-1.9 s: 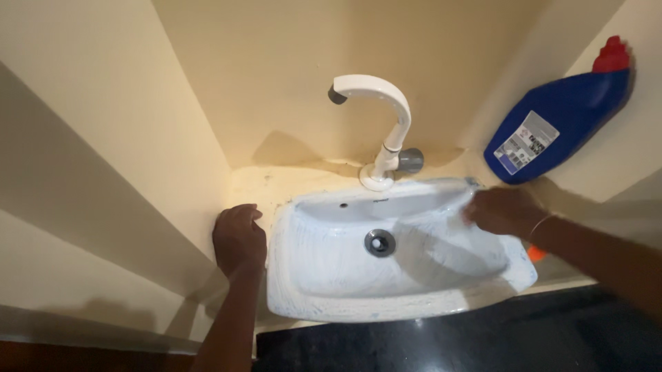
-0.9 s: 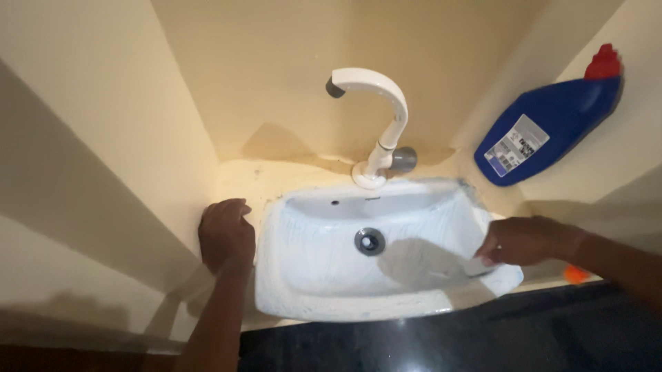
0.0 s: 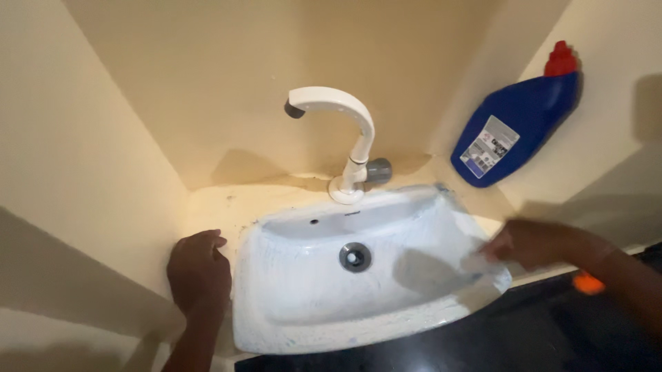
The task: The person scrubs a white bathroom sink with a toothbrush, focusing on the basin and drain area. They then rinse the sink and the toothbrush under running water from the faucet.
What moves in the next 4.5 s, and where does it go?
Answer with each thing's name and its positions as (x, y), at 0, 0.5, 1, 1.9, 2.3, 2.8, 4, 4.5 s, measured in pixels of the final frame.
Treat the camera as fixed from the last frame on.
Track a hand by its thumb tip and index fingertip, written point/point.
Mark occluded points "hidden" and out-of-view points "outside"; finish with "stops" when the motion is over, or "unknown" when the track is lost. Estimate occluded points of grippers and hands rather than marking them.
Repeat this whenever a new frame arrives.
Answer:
white toothbrush: (478, 261) (475, 260) (477, 238) (411, 325) (421, 320) (455, 289) (414, 315) (266, 263)
right hand: (479, 254)/(474, 260) (481, 257)/(473, 256) (479, 239)/(469, 231) (433, 339)/(428, 318) (435, 335)/(428, 312) (460, 305)/(450, 287) (423, 316)/(416, 306) (272, 263)/(282, 270)

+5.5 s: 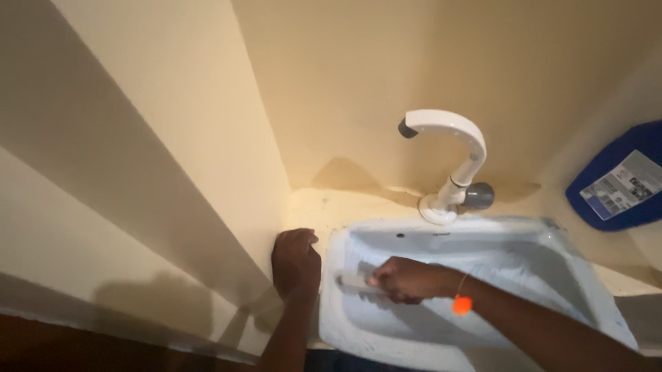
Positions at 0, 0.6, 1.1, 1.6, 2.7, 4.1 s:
white toothbrush: (362, 282) (354, 317) (351, 310) (345, 303) outside outside
right hand: (368, 276)/(386, 292) (364, 300)/(377, 309) (360, 308)/(376, 317) (352, 305)/(372, 313) outside (647, 353)/(631, 338)

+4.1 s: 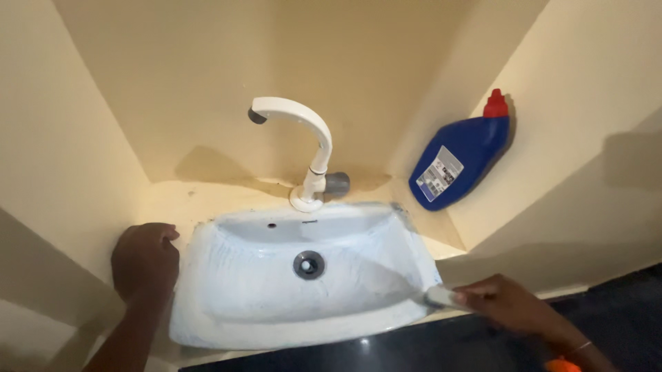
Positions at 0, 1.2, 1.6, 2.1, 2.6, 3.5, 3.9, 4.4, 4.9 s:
white toothbrush: (447, 298) (438, 260) (427, 249) (408, 236) (392, 221) (392, 257) (392, 274) (332, 234) (306, 242)
right hand: (444, 283)/(439, 276) (444, 256)/(438, 250) (433, 246)/(433, 250) (410, 234)/(412, 234) (407, 223)/(401, 217) (393, 234)/(408, 235) (396, 263)/(396, 263) (338, 235)/(351, 225) (312, 242)/(323, 237)

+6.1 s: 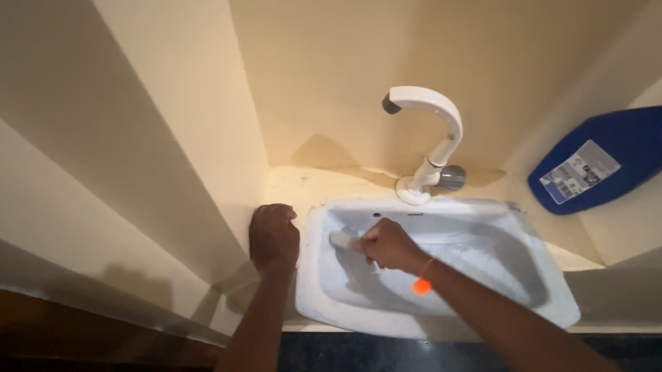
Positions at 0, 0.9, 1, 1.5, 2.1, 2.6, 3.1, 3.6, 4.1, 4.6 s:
white toothbrush: (350, 242) (350, 250) (358, 230) (354, 224) (409, 210) (384, 228) (386, 224) (392, 227) (442, 228) (397, 221)
right hand: (357, 245)/(366, 257) (360, 248)/(363, 254) (367, 235)/(364, 237) (384, 234)/(375, 231) (419, 215)/(417, 217) (389, 239)/(395, 240) (391, 247)/(399, 241) (403, 247)/(411, 241) (451, 243)/(452, 246) (406, 231)/(403, 221)

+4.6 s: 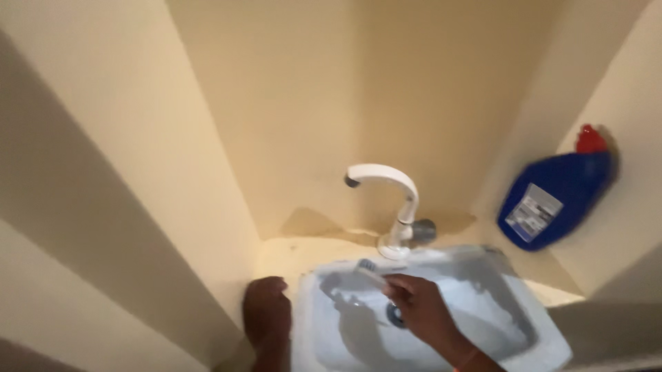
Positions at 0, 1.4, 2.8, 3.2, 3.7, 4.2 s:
white toothbrush: (376, 278) (378, 286) (374, 296) (355, 280) (364, 266) (356, 258)
curved white faucet spout: (398, 177) (398, 177) (384, 192) (393, 192) stops
left hand: (276, 292)/(281, 285) (365, 275)/(356, 255) (355, 280)/(351, 270) (346, 267)/(352, 264) (355, 270)/(347, 253) (343, 259)/(347, 262)
right hand: (387, 287)/(382, 277) (423, 232)/(411, 222) (370, 199)/(365, 185) (363, 279)/(361, 272) (364, 278)/(369, 267) (365, 262)/(357, 251)

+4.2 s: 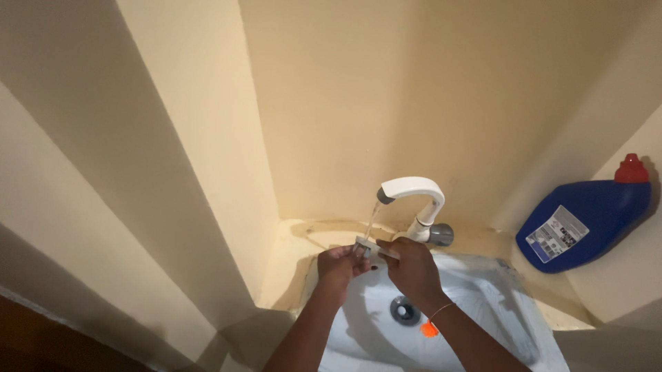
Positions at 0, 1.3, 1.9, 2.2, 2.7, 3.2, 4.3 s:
white toothbrush: (374, 249) (366, 245) (378, 273) (377, 271) (373, 254) (356, 263) (345, 312)
left hand: (361, 248)/(364, 251) (365, 248)/(366, 237) (355, 241)/(360, 240) (356, 242)/(359, 239) (356, 247)/(354, 247) (307, 255)/(304, 250) (310, 265)/(302, 252)
right hand: (384, 254)/(378, 242) (377, 251)/(361, 238) (378, 244)/(371, 238) (371, 241)/(370, 239) (383, 270)/(377, 249) (361, 279)/(359, 264) (367, 304)/(349, 294)

